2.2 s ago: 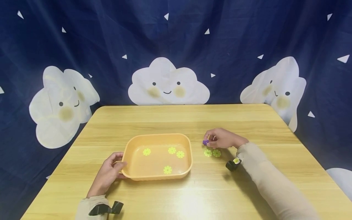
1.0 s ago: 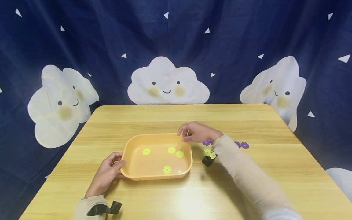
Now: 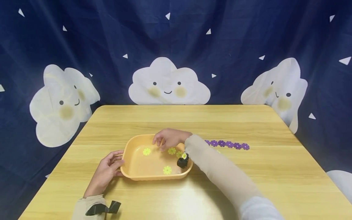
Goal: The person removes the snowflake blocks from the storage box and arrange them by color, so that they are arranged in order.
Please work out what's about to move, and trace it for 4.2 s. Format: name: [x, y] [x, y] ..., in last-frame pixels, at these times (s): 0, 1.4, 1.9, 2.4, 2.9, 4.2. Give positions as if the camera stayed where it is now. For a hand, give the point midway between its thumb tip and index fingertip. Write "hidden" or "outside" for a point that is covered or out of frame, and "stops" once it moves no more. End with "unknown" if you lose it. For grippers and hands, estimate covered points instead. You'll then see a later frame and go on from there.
yellow snowflake block: [147, 152] [146, 155] [147, 156] [149, 155] [152, 149] [179, 144]
right hand: [155, 148] [145, 157] [146, 158] [148, 157] [149, 150] [177, 146]

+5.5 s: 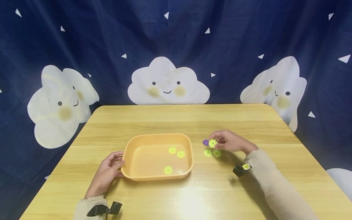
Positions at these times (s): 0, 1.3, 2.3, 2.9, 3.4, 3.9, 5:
yellow snowflake block: [213, 144] [225, 151] stops
right hand: [211, 145] [223, 153] [214, 145] [198, 141] [184, 140] [173, 141] [160, 153]

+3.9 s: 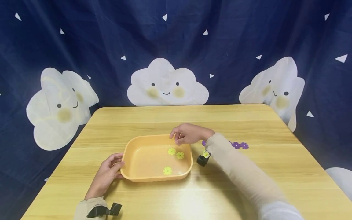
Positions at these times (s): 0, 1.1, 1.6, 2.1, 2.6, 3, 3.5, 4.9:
yellow snowflake block: [172, 152] [172, 152] [172, 152] [172, 152] [162, 158] [163, 157] [160, 155] [177, 144]
right hand: [172, 142] [159, 154] [158, 153] [161, 155] [162, 158] [165, 157] [159, 156] [173, 146]

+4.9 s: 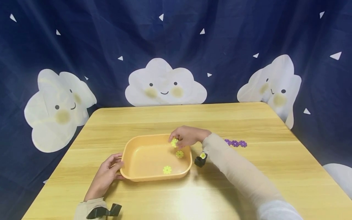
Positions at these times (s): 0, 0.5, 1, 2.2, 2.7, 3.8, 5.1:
yellow snowflake block: [175, 143] [180, 140] [189, 139] [214, 142] [222, 143] [231, 148] [231, 151]
right hand: [171, 145] [178, 143] [187, 141] [212, 144] [219, 145] [229, 151] [224, 146]

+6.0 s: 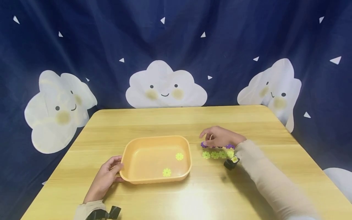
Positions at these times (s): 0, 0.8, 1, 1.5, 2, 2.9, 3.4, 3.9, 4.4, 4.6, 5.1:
yellow snowflake block: [179, 156] [179, 156] [179, 156] [179, 156] [179, 156] [165, 158] [163, 159] [163, 160] [164, 160] [163, 159] [164, 154]
right hand: [202, 141] [184, 140] [180, 140] [172, 146] [167, 153] [155, 153] [162, 156] [162, 160] [164, 160] [163, 159] [161, 156]

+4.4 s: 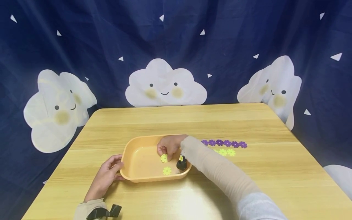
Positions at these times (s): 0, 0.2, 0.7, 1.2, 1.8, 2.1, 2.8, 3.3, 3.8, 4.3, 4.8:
yellow snowflake block: [164, 158] [163, 158] [164, 153] [168, 148] [178, 144] [184, 142] [199, 142] [209, 143] [217, 143] [226, 143] [234, 146]
right hand: [164, 159] [164, 158] [160, 155] [165, 149] [175, 146] [182, 144] [197, 143] [207, 144] [216, 144] [224, 145] [232, 148]

